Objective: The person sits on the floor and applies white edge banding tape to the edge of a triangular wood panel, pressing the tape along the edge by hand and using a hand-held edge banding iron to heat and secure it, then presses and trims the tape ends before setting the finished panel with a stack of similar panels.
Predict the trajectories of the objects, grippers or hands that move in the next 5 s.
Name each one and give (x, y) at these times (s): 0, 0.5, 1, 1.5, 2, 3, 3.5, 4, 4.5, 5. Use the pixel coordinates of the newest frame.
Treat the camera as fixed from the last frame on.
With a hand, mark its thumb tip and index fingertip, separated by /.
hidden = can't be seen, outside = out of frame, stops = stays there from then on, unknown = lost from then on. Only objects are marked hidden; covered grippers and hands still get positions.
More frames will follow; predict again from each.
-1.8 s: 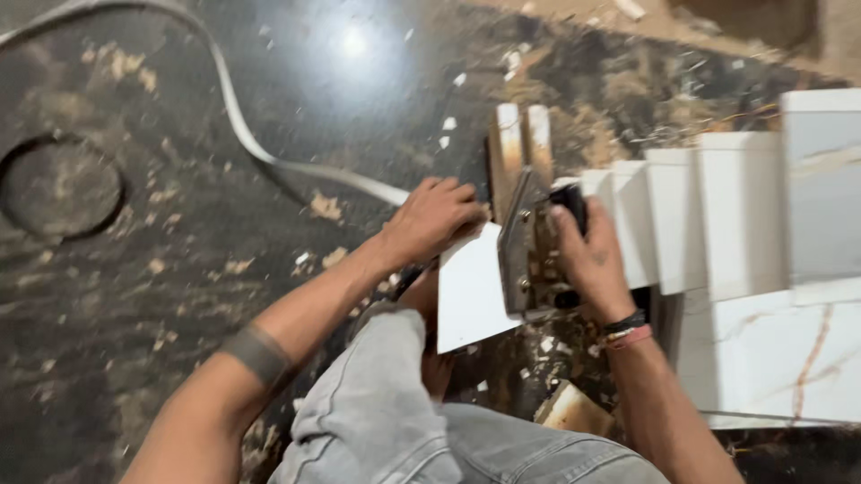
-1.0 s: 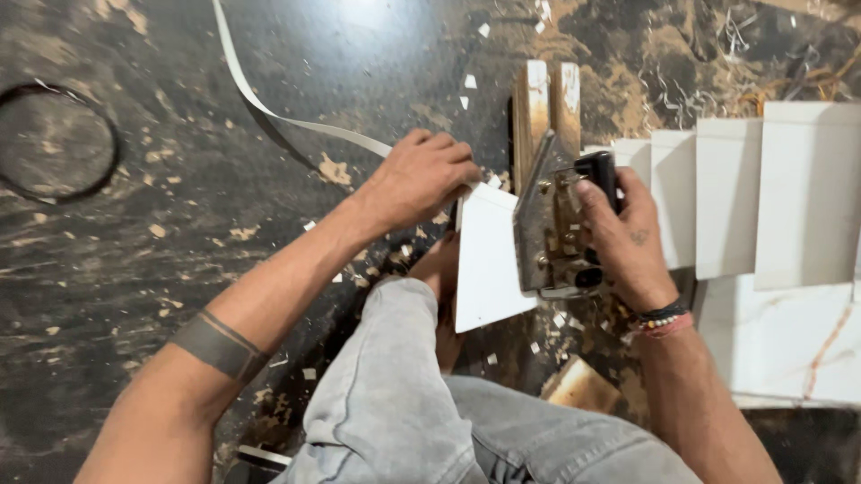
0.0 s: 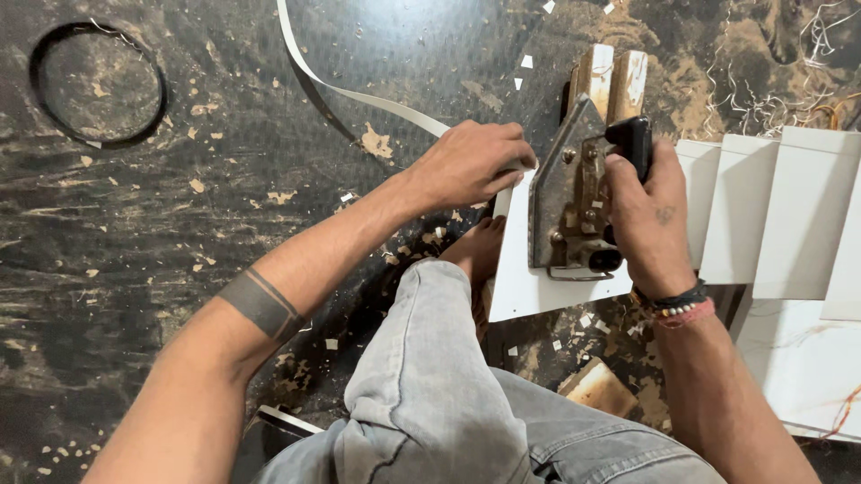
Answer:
metal iron with black handle: (581, 192) (557, 180) (562, 180) (564, 187) (576, 190) (598, 204) (653, 230) (683, 288) (606, 377) (623, 373)
white angled wood panel: (538, 262) (535, 262) (541, 259) (539, 266) (548, 269) (544, 267) (547, 251) (566, 255) (592, 261) (591, 254)
long white edge banding tape: (299, 60) (305, 81) (299, 78) (264, 133) (287, 96) stops
left hand: (521, 178)/(524, 164) (507, 163)/(499, 159) (510, 162)/(501, 157) (523, 168)/(534, 138) (447, 180)/(452, 165) (503, 233)/(503, 233) (503, 233)/(501, 229) (507, 237)/(501, 225) (521, 194)/(535, 176) (531, 191)/(531, 174)
right hand: (615, 158)/(620, 154) (587, 141)/(600, 129) (591, 138)/(611, 121) (587, 142)/(610, 124) (584, 144)/(605, 124) (590, 155)/(608, 142) (659, 194)/(683, 174) (693, 266)/(706, 255) (617, 388)/(627, 367) (620, 246)/(635, 221)

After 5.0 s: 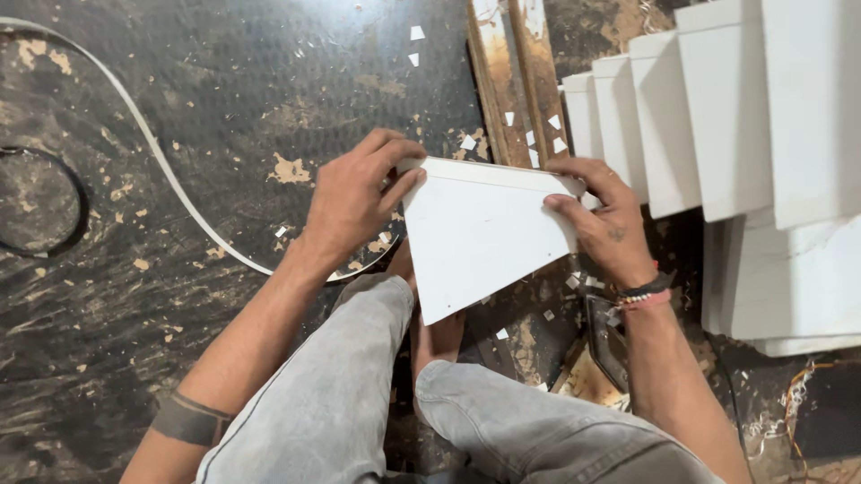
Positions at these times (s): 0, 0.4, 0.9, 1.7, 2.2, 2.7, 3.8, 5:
white angled wood panel: (482, 229) (476, 224) (472, 227) (465, 224) (467, 228) (469, 237) (478, 234) hidden
left hand: (422, 174)/(418, 156) (421, 174)/(421, 158) (416, 166)/(418, 146) (413, 159)/(422, 152) (412, 160)/(421, 155) (410, 162)/(413, 159) (405, 161)/(413, 157) unknown
right hand: (549, 200)/(558, 167) (550, 189)/(552, 177) (556, 181)/(557, 171) (491, 150)/(510, 165) (474, 123)/(498, 155) (401, 124)/(415, 127) (575, 176)/(580, 181) outside

